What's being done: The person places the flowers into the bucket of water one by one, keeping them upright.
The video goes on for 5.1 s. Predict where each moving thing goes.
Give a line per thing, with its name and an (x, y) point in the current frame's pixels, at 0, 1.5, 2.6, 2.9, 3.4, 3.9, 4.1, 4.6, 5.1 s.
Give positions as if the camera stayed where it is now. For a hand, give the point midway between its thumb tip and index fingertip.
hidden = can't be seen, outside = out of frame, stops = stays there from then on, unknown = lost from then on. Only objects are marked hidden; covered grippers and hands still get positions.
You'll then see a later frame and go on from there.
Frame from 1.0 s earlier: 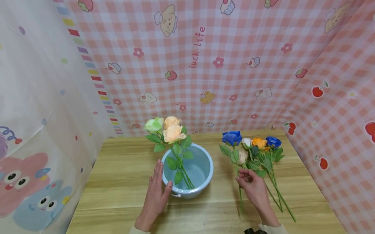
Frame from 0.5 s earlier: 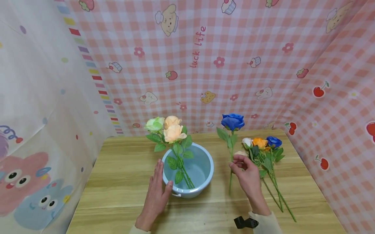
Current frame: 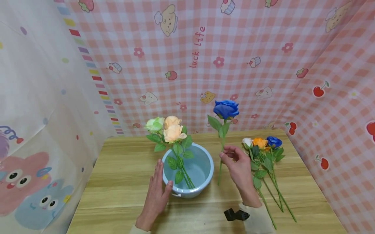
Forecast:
blue rose: (223, 133) (190, 144) (197, 150) stops
right hand: (219, 149) (192, 157) (198, 155) (213, 152) (243, 157) (267, 162) (272, 162) (270, 170) (267, 175)

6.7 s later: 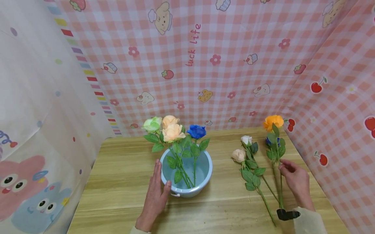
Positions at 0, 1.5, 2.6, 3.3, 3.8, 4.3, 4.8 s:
orange rose: (277, 151) (269, 130) (237, 118) (215, 119) (204, 124) (196, 132) (190, 135)
right hand: (275, 161) (261, 144) (232, 136) (213, 136) (203, 139) (196, 147) (191, 149)

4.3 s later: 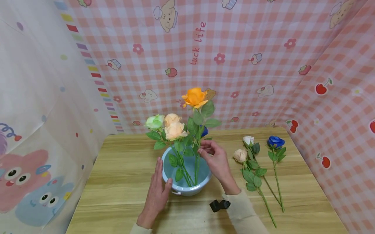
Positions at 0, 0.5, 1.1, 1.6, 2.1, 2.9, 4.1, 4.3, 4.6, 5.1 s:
orange rose: (198, 131) (192, 133) (189, 136) (187, 140) (190, 142) stops
right hand: (198, 145) (193, 147) (191, 148) (190, 150) (193, 147) (218, 146) (265, 156) (269, 158) (273, 161) (271, 167)

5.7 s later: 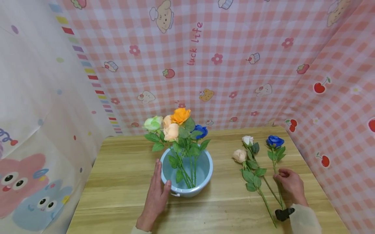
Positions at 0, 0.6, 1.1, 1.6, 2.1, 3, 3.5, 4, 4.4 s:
blue rose: (275, 161) (276, 161) (277, 161) (280, 163) (283, 158) (285, 148) (280, 142) (272, 138) (265, 134)
right hand: (272, 170) (272, 171) (272, 171) (275, 170) (278, 167) (277, 159) (272, 155) (264, 153) (258, 151)

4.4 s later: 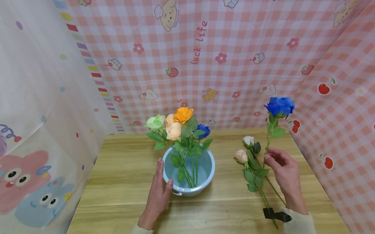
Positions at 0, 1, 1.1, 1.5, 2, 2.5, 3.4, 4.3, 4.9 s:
blue rose: (270, 135) (249, 120) (246, 119) (232, 117) (211, 117) (199, 126) (186, 136) (186, 145) (187, 147)
right hand: (261, 151) (238, 141) (235, 141) (222, 139) (205, 141) (196, 143) (189, 151) (189, 154) (199, 150)

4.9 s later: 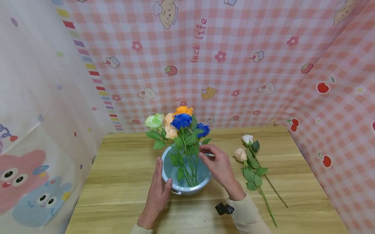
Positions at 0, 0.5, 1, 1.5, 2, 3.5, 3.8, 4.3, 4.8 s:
white rose: (257, 161) (257, 161) (257, 161) (257, 161) (257, 161) (258, 159) (260, 157) (267, 151) (264, 142)
right hand: (198, 149) (221, 150) (248, 151) (264, 157) (265, 167) (263, 175) (265, 174) (267, 167) (264, 160)

